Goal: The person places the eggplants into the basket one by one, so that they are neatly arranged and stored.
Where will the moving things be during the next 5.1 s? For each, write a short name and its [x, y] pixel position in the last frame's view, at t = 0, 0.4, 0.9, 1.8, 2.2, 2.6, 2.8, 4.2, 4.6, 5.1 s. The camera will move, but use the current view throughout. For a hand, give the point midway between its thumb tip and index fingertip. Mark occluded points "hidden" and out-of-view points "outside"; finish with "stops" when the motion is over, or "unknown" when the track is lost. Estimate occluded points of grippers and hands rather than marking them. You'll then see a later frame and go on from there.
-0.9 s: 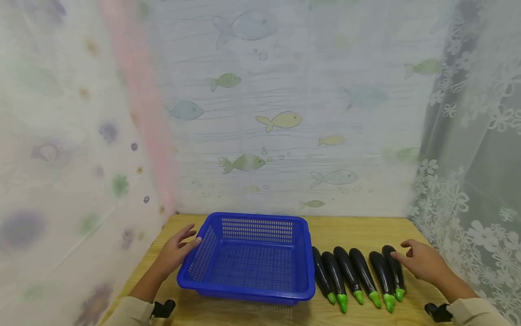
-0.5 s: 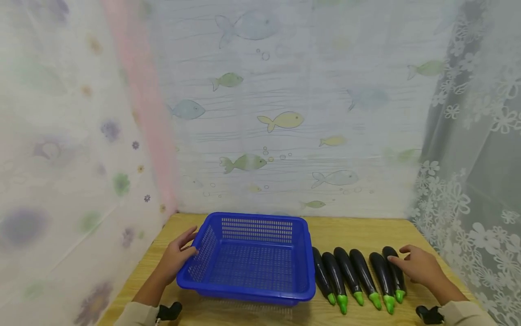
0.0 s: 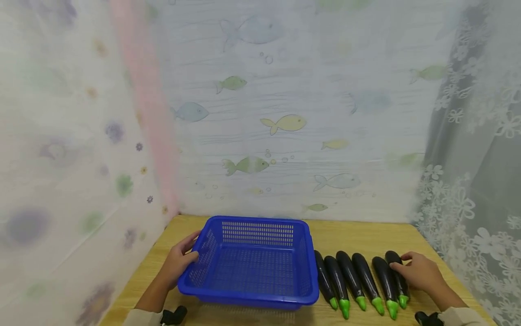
dark purple eggplant with green stem: [398, 275] [398, 274] [388, 263] [355, 248] [339, 243] [320, 241] [310, 240] [256, 246] [244, 254] [230, 262]
right hand: [392, 263] [393, 260] [385, 248] [353, 231] [337, 229] [319, 226] [310, 225] [257, 235] [247, 243] [236, 247]

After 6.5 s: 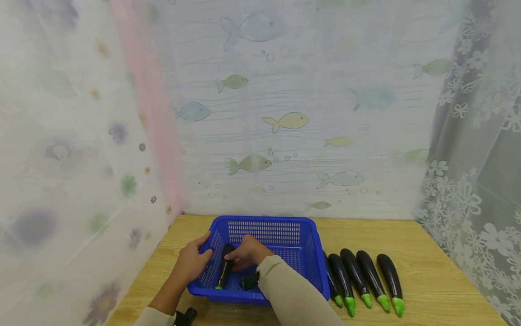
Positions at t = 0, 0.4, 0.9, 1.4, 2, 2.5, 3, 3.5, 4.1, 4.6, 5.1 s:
right hand: [229, 255] [229, 254] [229, 248] [250, 235] [291, 235] [326, 239] [358, 245] [377, 248] [384, 255] [386, 257] [385, 249]

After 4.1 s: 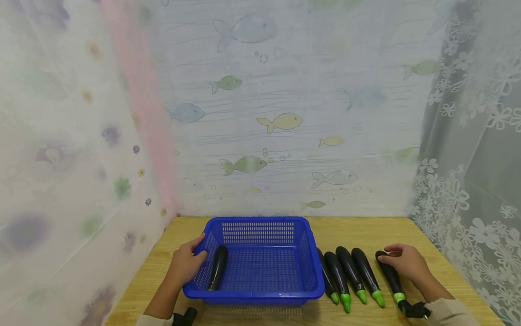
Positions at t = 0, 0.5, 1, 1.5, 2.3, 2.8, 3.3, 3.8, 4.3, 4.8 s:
dark purple eggplant with green stem: [391, 276] [390, 276] [387, 269] [381, 261] [357, 249] [340, 244] [325, 241] [307, 241] [290, 243] [275, 246]
right hand: [378, 252] [379, 254] [379, 246] [373, 237] [352, 228] [336, 223] [320, 220] [303, 218] [286, 220] [271, 225]

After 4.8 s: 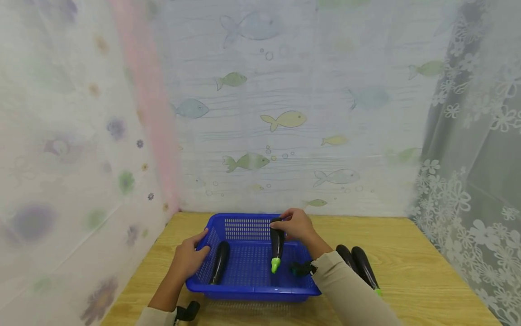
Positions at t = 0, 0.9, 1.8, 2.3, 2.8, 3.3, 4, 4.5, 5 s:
dark purple eggplant with green stem: [277, 244] [257, 255] [242, 261] [235, 264] stops
right hand: [273, 223] [255, 234] [240, 243] [234, 245] [233, 245] [233, 246] [234, 246] [233, 238] [243, 232]

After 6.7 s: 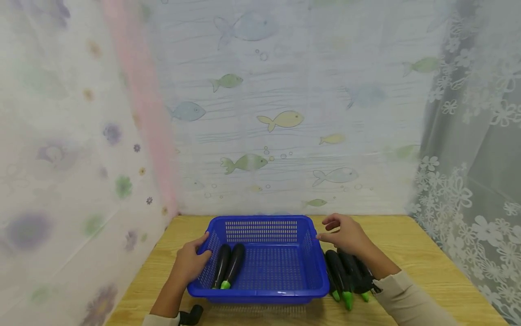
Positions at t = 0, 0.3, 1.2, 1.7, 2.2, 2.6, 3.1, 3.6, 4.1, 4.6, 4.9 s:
dark purple eggplant with green stem: [366, 274] [366, 274] [366, 274] [374, 272] [378, 270] [379, 270] [376, 266] [369, 257] [361, 253] [354, 246] [346, 244]
right hand: [317, 231] [330, 234] [351, 247] [359, 249] [368, 251] [371, 252] [369, 247] [364, 238] [355, 233] [347, 224] [342, 222]

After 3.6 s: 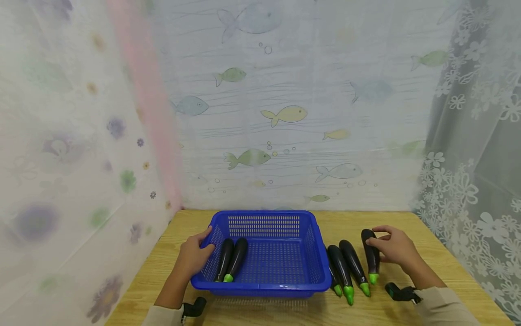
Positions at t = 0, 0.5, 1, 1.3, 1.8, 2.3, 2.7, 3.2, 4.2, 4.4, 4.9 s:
dark purple eggplant with green stem: [371, 254] [364, 249] [357, 242] [349, 240] [338, 236] [323, 233] [312, 232] [303, 236] [282, 243] [279, 244] [270, 248]
right hand: [367, 235] [358, 229] [350, 220] [345, 218] [333, 213] [319, 211] [309, 211] [298, 214] [277, 224] [275, 225] [267, 230]

